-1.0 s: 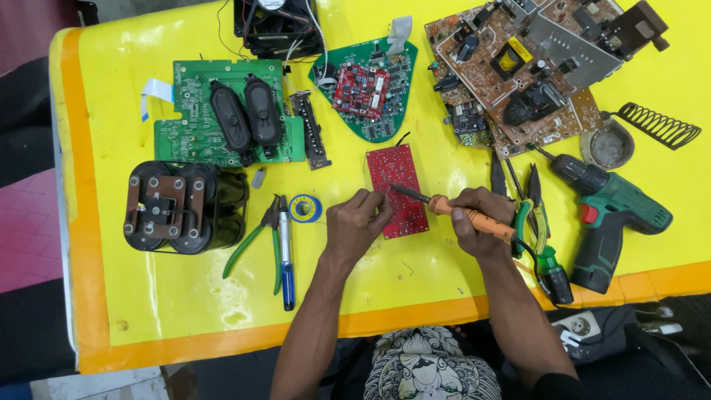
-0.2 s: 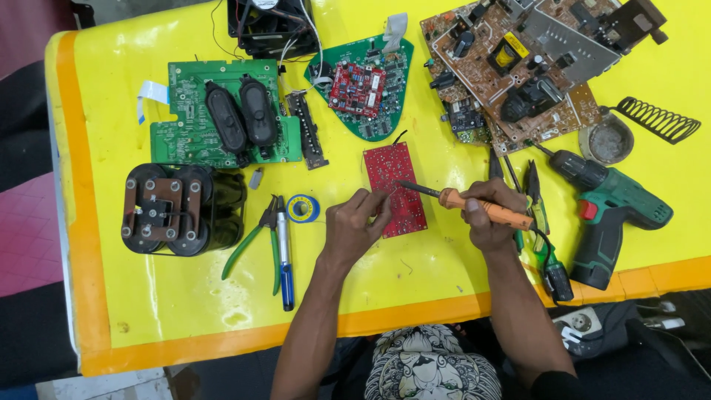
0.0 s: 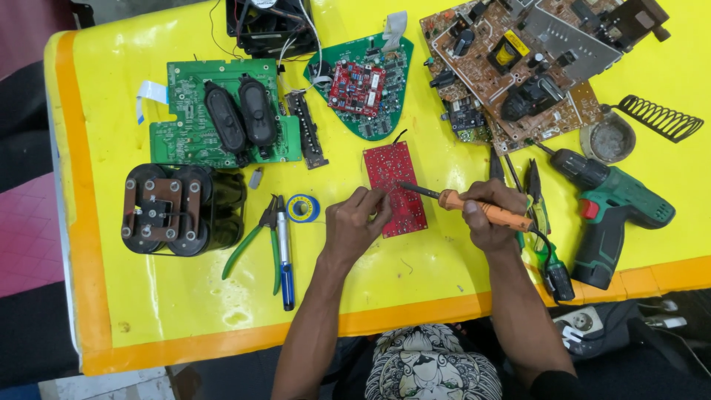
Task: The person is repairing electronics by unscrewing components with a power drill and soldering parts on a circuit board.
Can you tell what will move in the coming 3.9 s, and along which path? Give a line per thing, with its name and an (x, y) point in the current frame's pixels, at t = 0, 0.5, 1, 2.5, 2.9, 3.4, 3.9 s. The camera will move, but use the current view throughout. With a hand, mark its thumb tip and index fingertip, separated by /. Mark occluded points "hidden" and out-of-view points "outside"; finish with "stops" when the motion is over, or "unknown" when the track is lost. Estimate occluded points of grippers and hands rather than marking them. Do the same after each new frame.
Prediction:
right hand: (461, 201)/(460, 194) (455, 206)/(459, 200) (452, 204)/(453, 200) (458, 209)/(467, 187) (448, 209)/(451, 197) (449, 197)/(457, 194) (454, 202)/(461, 183)

